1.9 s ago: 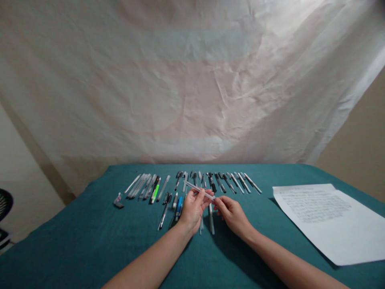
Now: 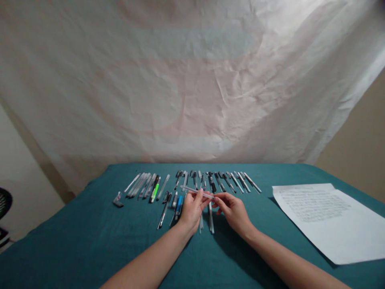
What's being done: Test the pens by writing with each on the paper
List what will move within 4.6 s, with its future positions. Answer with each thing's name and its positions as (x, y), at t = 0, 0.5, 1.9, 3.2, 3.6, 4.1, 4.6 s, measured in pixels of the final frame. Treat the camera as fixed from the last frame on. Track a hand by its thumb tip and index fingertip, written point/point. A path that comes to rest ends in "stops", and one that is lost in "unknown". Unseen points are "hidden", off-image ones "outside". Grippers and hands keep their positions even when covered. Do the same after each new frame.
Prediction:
clear pen barrel: (199, 192) (193, 191) (195, 192) (184, 186) (186, 187) (193, 187) (218, 206)
thin ink refill: hidden hidden hidden (224, 212) (219, 207) (222, 220) (222, 220)
left hand: (203, 190)/(202, 193) (198, 188)/(198, 191) (202, 190)/(201, 192) (190, 183)/(190, 186) (193, 184)/(192, 187) (201, 186)/(200, 189) (224, 206)/(222, 210)
right hand: (216, 199)/(213, 199) (217, 200)/(216, 198) (216, 199)/(214, 198) (237, 228)/(226, 217) (232, 229)/(222, 219) (224, 222)/(221, 216) (219, 196)/(222, 205)

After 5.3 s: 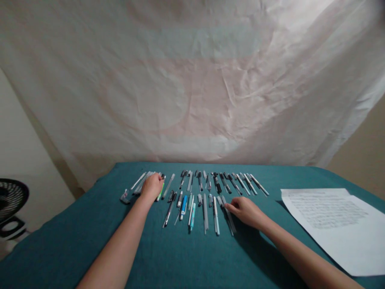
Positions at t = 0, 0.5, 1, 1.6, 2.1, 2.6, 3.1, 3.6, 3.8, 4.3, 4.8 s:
green pen barrel: (160, 193) (161, 184) (174, 179) (229, 206) (228, 206) (227, 211) (230, 208) (233, 208) (242, 210) (254, 224) (246, 219)
translucent gray pen grip section: (164, 178) (164, 178) (179, 169) (235, 197) (234, 197) (234, 196) (236, 194) (239, 194) (244, 192) (251, 198) (246, 202)
left hand: (163, 181)/(163, 181) (165, 185)/(162, 187) (178, 176)/(174, 182) (230, 207)/(227, 208) (229, 202)/(227, 212) (227, 200)/(233, 211) (228, 201)/(230, 211) (230, 202)/(231, 211) (232, 202)/(237, 212) (238, 209)/(239, 217) (235, 213)/(238, 221)
right hand: (226, 205)/(233, 213) (226, 203)/(233, 213) (231, 194)/(236, 205) (234, 190)/(236, 196) (235, 188)/(237, 194) (235, 189)/(234, 192) (238, 188)/(234, 187) (239, 188)/(237, 191) (242, 186)/(235, 186) (243, 190)/(242, 194) (238, 194)/(236, 200)

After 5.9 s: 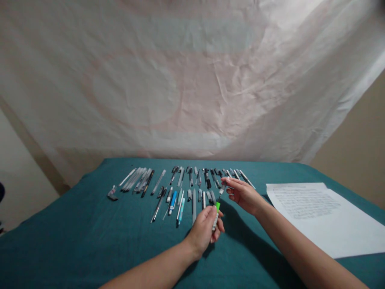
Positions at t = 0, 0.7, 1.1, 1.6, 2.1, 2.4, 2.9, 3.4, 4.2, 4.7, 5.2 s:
translucent gray pen grip section: (223, 189) (222, 200) (220, 201) hidden hidden hidden hidden (219, 201) stops
thin ink refill: hidden hidden hidden (216, 200) (217, 200) (216, 201) (219, 198) (218, 199) (216, 200) (229, 211) (226, 211)
left hand: (215, 206)/(221, 216) (213, 205)/(220, 213) (213, 205)/(220, 213) (213, 205)/(220, 211) (213, 205)/(217, 203) (215, 206)/(216, 204) (215, 208)/(217, 206) (214, 207)/(216, 206) (214, 207)/(216, 204) (212, 205)/(216, 211) (211, 204)/(216, 214)
right hand: (227, 182)/(223, 180) (220, 191)/(223, 192) (218, 193)/(219, 192) (218, 192)/(215, 194) (218, 195)/(214, 194) (217, 194)/(214, 196) (221, 188)/(218, 188) (221, 195)/(222, 192) (220, 188)/(218, 192) (222, 199)/(224, 200) (219, 196)/(222, 201)

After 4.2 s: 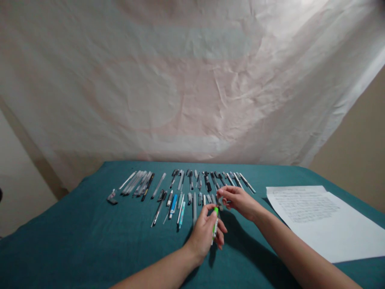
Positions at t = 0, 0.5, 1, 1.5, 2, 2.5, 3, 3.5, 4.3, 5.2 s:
green pen barrel: (215, 222) (215, 221) (214, 220) (224, 206) (228, 214) (234, 207) stops
thin ink refill: (217, 203) (230, 215) (227, 215) (228, 219) (228, 219) (228, 219) (228, 219) (228, 219) hidden hidden
black pen barrel: (147, 187) (147, 187) (147, 187) (147, 187) (147, 187) (147, 187) (149, 183) (166, 179) (241, 219) (241, 223)
black pen cap: (152, 177) (152, 177) (152, 177) (152, 177) (152, 177) (152, 177) (151, 178) (171, 169) (240, 196) (237, 198)
left hand: (216, 210)/(218, 207) (214, 209)/(217, 215) (213, 207)/(217, 217) (211, 207)/(219, 216) (212, 207)/(219, 216) (201, 188)/(203, 194) (154, 182)/(151, 179) (170, 177)/(167, 182) (239, 209)/(242, 216) (238, 210)/(240, 219)
right hand: (221, 191)/(220, 196) (223, 203)/(225, 203) (220, 199)/(223, 204) (224, 191)/(225, 195) (221, 202)/(230, 208) (225, 192)/(230, 201) (230, 190)/(230, 198) (236, 184)/(234, 191) (239, 197)/(232, 200) (237, 199)/(229, 201)

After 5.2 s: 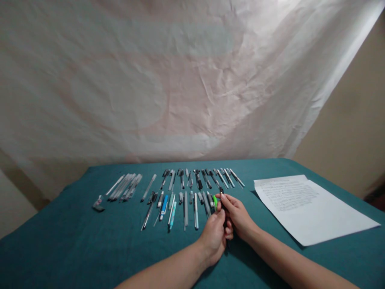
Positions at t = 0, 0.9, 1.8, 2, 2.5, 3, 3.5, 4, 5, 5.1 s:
black pen barrel: (224, 218) (223, 216) (212, 213) (212, 213) (211, 214) (212, 213) (217, 213) stops
small gold pen tip: hidden hidden (209, 190) (209, 189) (208, 188) (208, 189) (218, 192) stops
left hand: (224, 206)/(227, 215) (226, 207)/(229, 220) (213, 203)/(219, 209) (213, 204)/(219, 210) (211, 203)/(217, 209) (211, 203)/(218, 209) (220, 205)/(225, 212) stops
right hand: (222, 196)/(216, 198) (224, 194)/(218, 197) (219, 193)/(221, 196) (220, 192)/(221, 195) (222, 200)/(225, 202) (221, 198)/(224, 202) (219, 192)/(221, 199) (221, 190)/(213, 193) stops

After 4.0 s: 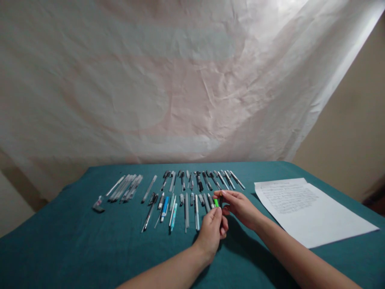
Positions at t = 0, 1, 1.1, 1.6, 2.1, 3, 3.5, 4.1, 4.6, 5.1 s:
small gold pen tip: (221, 193) (221, 193) (221, 193) (221, 191) (225, 207) (223, 205) hidden hidden hidden hidden
black ink refill: hidden hidden hidden hidden hidden hidden hidden (241, 186) (231, 214) (228, 215)
left hand: (221, 207)/(226, 215) (221, 206)/(226, 214) (221, 206)/(227, 214) (221, 207)/(227, 214) (213, 204)/(220, 209) (212, 203)/(220, 208) (219, 206)/(226, 213) (227, 213)/(233, 220) (218, 207)/(223, 208) (218, 206)/(222, 208)
right hand: (224, 192)/(216, 195) (223, 193)/(216, 196) (223, 193)/(218, 196) (223, 192)/(218, 194) (225, 207)/(229, 212) (221, 206)/(228, 209) (220, 193)/(216, 197) (252, 168)/(248, 168) (224, 198)/(222, 194) (224, 194)/(223, 194)

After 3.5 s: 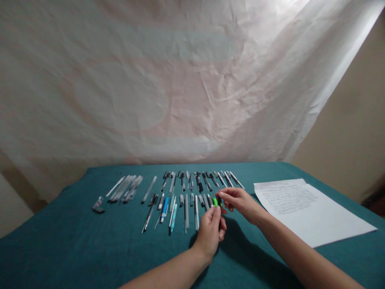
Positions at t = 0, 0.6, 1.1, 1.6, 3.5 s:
black pen barrel: (220, 215) (227, 216) (216, 214) (216, 213) (228, 217)
black ink refill: hidden (240, 187) (231, 215) (228, 216) (227, 221)
left hand: (218, 206)/(225, 214) (227, 214)/(233, 220) (218, 207)/(223, 208) (218, 207)/(222, 209) (142, 184)/(138, 180)
right hand: (220, 194)/(216, 198) (252, 169)/(247, 169) (224, 198)/(222, 195) (224, 195)/(223, 194) (224, 200)/(224, 201)

